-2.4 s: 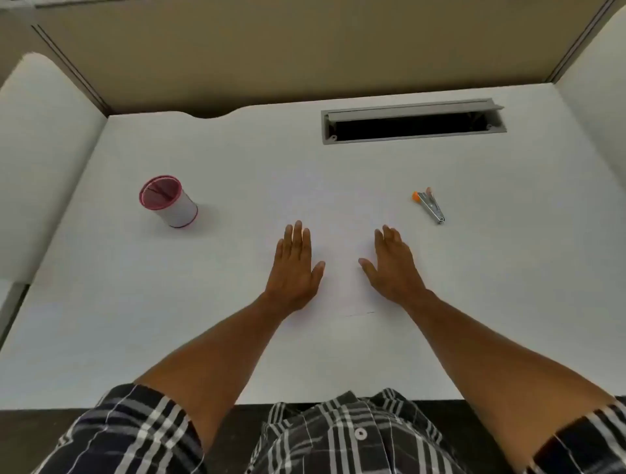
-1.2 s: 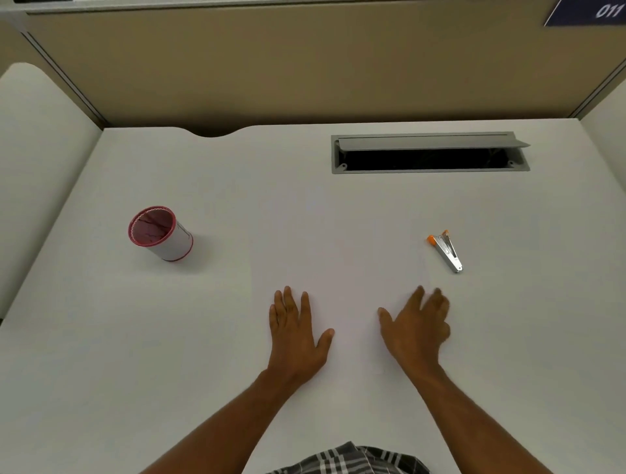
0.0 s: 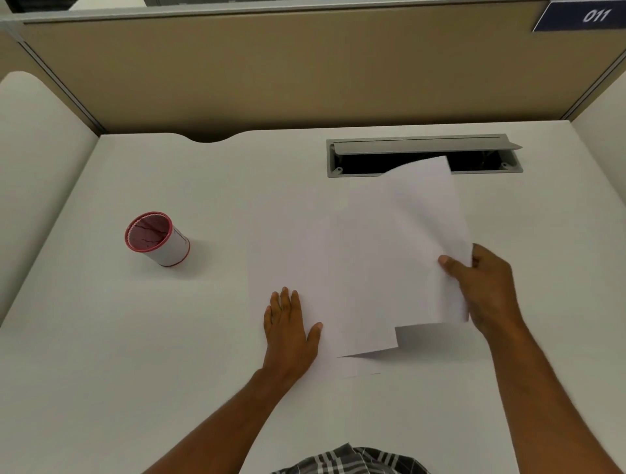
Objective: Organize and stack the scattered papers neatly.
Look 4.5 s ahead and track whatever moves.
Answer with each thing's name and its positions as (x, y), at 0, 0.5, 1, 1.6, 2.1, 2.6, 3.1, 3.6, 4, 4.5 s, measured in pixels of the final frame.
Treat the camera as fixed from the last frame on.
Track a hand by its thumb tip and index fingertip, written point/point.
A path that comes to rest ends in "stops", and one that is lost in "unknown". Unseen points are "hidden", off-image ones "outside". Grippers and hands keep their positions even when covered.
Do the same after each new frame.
stack of white papers: (377, 264) (377, 259) (347, 277) (328, 281) (366, 266) (354, 271) (326, 285) (323, 287) (330, 290) (329, 293)
left hand: (316, 320)/(291, 290) (321, 322)/(294, 289) (280, 315)/(279, 284) (297, 315)/(291, 286) (293, 313)/(289, 284) (287, 303)/(267, 281) (291, 306)/(273, 282) (294, 308)/(275, 283) (292, 309)/(275, 282) (292, 307)/(271, 279)
right hand: (440, 257)/(445, 248) (448, 232)/(441, 217) (387, 296)/(392, 292) (367, 304)/(389, 288) (419, 267)/(421, 267) (399, 287)/(396, 285) (368, 302)/(383, 296) (354, 303)/(374, 291) (354, 288)/(366, 281) (363, 296)/(363, 286)

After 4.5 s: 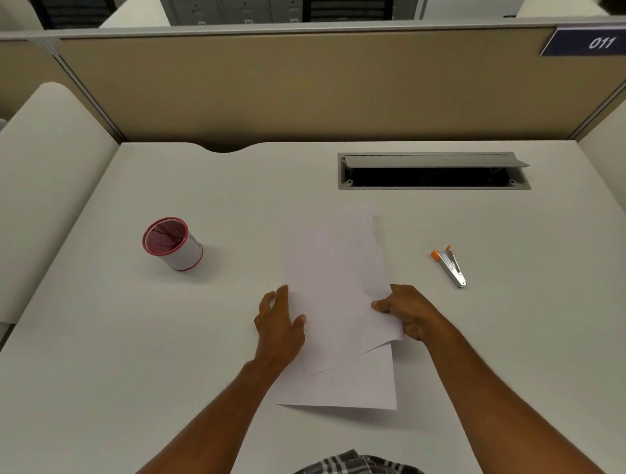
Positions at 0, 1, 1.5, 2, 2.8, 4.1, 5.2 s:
stack of white papers: (336, 303) (335, 307) (334, 299) (342, 159) (342, 241) (344, 240) (337, 298)
left hand: (300, 315)/(281, 287) (296, 285)/(285, 256) (298, 284)/(298, 270) (287, 212)/(289, 200) (303, 251)/(290, 229) (303, 257)/(306, 249) (291, 239)/(297, 239)
right hand: (371, 306)/(372, 296) (372, 280)/(369, 276) (375, 284)/(372, 274) (398, 216)/(400, 206) (374, 244)/(393, 222) (377, 256)/(379, 242) (374, 315)/(369, 303)

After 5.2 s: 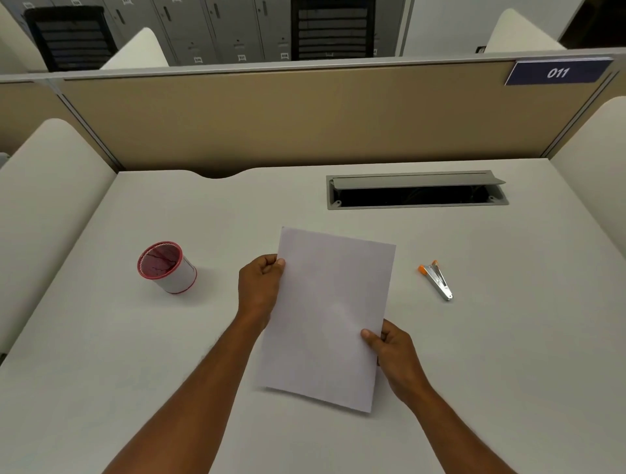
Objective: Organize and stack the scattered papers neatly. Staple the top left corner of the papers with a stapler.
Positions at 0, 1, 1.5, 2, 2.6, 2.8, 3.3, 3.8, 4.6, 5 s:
stack of white papers: (328, 315) (338, 272) (321, 336) (333, 339) (331, 336) (330, 334) (327, 329) stops
silver and orange stapler: (437, 281) (437, 281) (437, 281) (435, 270) (419, 284) (415, 280) (404, 278) stops
left hand: (281, 259)/(287, 258) (281, 228)/(287, 227) (331, 276)/(329, 283) (350, 282)/(354, 282) (352, 281)/(367, 269) (350, 282)/(365, 269) (346, 282)/(364, 269) stops
right hand: (364, 331)/(359, 319) (373, 298)/(368, 288) (434, 298)/(428, 291) (423, 277)/(437, 274) (409, 291)/(399, 283) (403, 282)/(397, 284) (391, 285)/(383, 275) (388, 286)/(380, 278) stops

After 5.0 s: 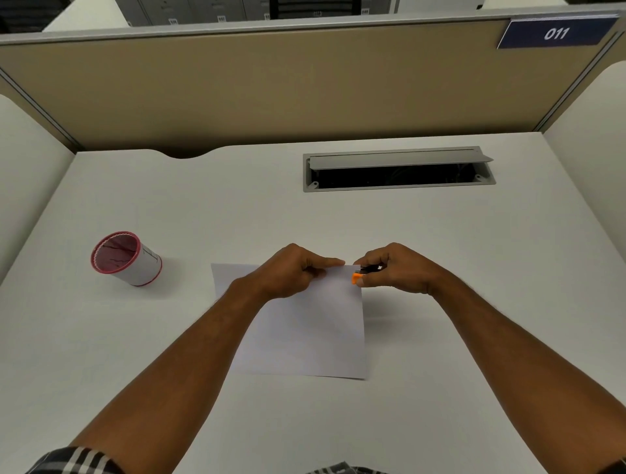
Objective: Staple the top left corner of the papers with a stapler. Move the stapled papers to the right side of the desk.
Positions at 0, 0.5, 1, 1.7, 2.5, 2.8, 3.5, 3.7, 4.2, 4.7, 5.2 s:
stack of white papers: (291, 320) (292, 320) (310, 326) (325, 312) (311, 301) (274, 310) (298, 311) (284, 317) (305, 309) (288, 295) (299, 264)
silver and orange stapler: (367, 273) (367, 273) (404, 270) hidden hidden (416, 285) stops
left hand: (312, 271)/(335, 260) (309, 272)/(333, 261) (308, 263)/(315, 265) (279, 264)/(284, 257) (229, 252)/(238, 242) (229, 244)/(237, 233) (277, 244)/(276, 216) (276, 231)/(278, 224) (296, 258)/(273, 215) (306, 294)/(279, 254) (248, 258)/(255, 249)
right hand: (356, 279)/(351, 273) (357, 277)/(351, 272) (394, 270)/(406, 281) (402, 253)/(375, 252) (375, 270)/(368, 258) (324, 270)/(335, 242) (322, 239)/(306, 238) (323, 235)/(302, 246) (334, 224)/(319, 232) (295, 246)/(286, 234) (346, 265)/(346, 242)

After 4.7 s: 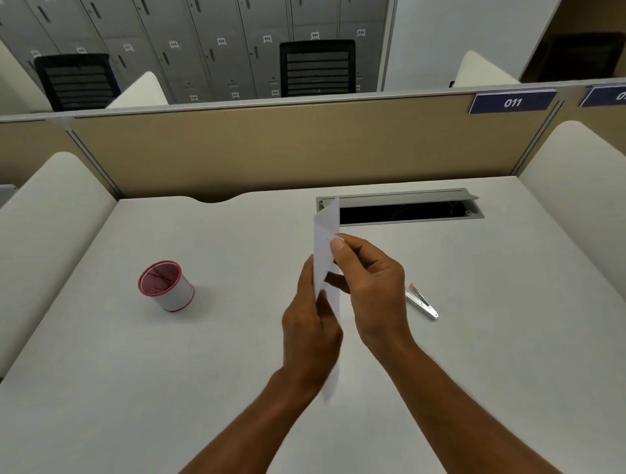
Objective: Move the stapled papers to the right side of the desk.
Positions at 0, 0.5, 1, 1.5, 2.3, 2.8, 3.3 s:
stack of white papers: (328, 288) (329, 272) (340, 281) (361, 268) (485, 270) (521, 266) (532, 265)
left hand: (339, 291)/(317, 260) (289, 268)/(295, 260) (301, 295)/(304, 289) (318, 288)/(318, 277) (443, 274)/(439, 264) (480, 275)/(472, 271) (495, 274)/(494, 263)
right hand: (336, 245)/(329, 237) (367, 274)/(366, 255) (371, 291)/(367, 285) (407, 288)/(401, 283) (529, 273)/(529, 268) (562, 268)/(561, 265) (573, 269)/(574, 273)

